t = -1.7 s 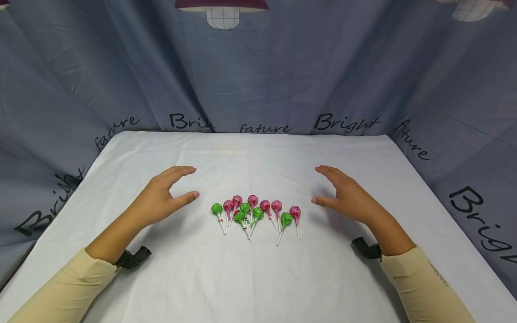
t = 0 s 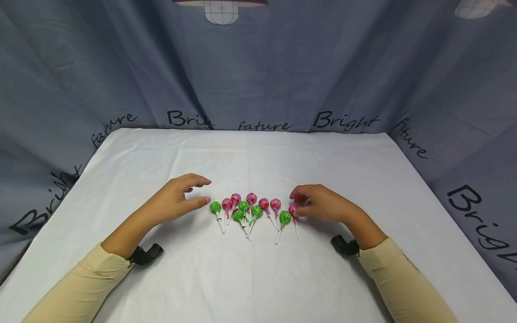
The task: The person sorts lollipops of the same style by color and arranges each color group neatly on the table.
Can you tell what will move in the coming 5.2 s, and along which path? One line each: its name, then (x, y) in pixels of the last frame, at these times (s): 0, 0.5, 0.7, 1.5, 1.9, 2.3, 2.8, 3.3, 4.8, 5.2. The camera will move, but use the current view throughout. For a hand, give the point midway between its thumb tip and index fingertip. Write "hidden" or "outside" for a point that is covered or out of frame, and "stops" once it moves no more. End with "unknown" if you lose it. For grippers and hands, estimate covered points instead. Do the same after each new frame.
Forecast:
green lollipop: (216, 210) (216, 210) (216, 210) (216, 210) (217, 209) (218, 209) (218, 203) (220, 182) (227, 150) (227, 151)
left hand: (216, 193) (221, 197) (223, 200) (225, 203) (224, 206) (224, 207) (225, 200) (226, 179) (234, 146) (233, 147)

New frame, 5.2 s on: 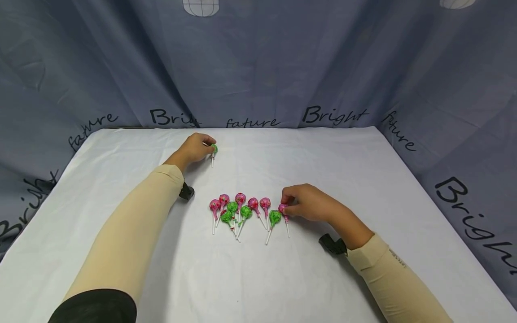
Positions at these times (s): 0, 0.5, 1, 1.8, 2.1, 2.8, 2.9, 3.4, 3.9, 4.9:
pink lollipop: (284, 211) (284, 211) (284, 211) (284, 211) (284, 211) (284, 211) (283, 211) (283, 202) (276, 179) (239, 149)
left hand: (221, 146) (219, 145) (218, 146) (223, 198) (225, 203) stops
right hand: (290, 211) (291, 211) (290, 212) (290, 212) (290, 211) (290, 212) (290, 212) (290, 201) (282, 178) (244, 147)

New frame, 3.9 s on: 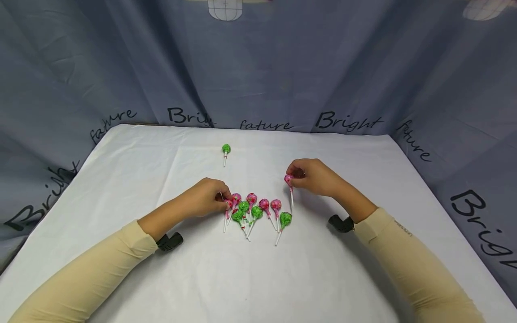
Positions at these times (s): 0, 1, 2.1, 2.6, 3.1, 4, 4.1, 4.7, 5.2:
pink lollipop: (288, 181) (253, 150) (237, 148) (235, 151) (235, 150) (235, 152) (234, 152) (225, 165) (225, 170)
right hand: (295, 181) (258, 148) (244, 147) (240, 148) (241, 148) (241, 150) (240, 151) (231, 163) (231, 168)

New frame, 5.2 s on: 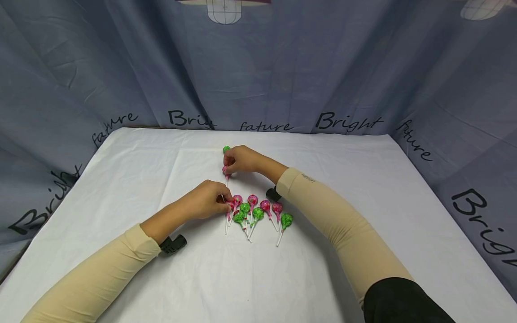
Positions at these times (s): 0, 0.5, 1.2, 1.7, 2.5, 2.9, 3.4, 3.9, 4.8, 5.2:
pink lollipop: (230, 207) (230, 207) (230, 207) (231, 208) (231, 208) (231, 208) (230, 208) (229, 195) (239, 168) (240, 171)
left hand: (237, 207) (237, 208) (237, 207) (237, 207) (237, 207) (237, 206) (237, 207) (236, 195) (246, 168) (248, 170)
right hand: (232, 169) (232, 170) (242, 162) (266, 180) (290, 213) (293, 220) stops

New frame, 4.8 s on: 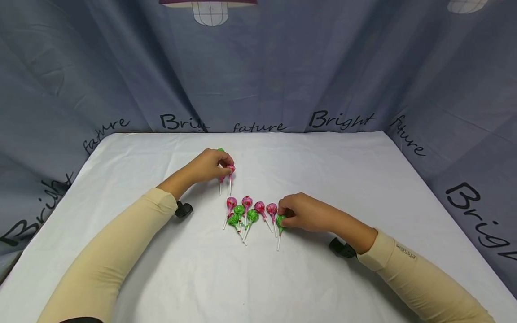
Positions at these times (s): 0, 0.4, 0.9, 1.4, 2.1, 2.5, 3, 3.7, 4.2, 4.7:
green lollipop: (280, 223) (280, 223) (280, 223) (280, 223) (280, 223) (280, 222) (279, 223) (279, 223) (277, 202) (254, 167)
pink lollipop: (231, 204) (231, 204) (231, 204) (231, 204) (231, 204) (230, 205) (226, 210) stops
left hand: (239, 170) (241, 172) (242, 173) (240, 170) (238, 196) (238, 202) (230, 209) stops
right hand: (288, 224) (287, 223) (288, 223) (288, 223) (287, 223) (287, 223) (288, 223) (286, 223) (283, 202) (260, 165)

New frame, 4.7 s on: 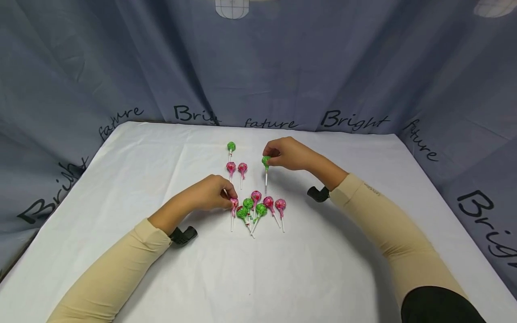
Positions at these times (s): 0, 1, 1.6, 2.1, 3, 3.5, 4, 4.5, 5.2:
green lollipop: (266, 163) (245, 143) (242, 150) stops
right hand: (272, 162) (250, 141) (248, 146) (247, 146) (248, 146) (256, 145) (273, 173) (284, 196) (286, 207)

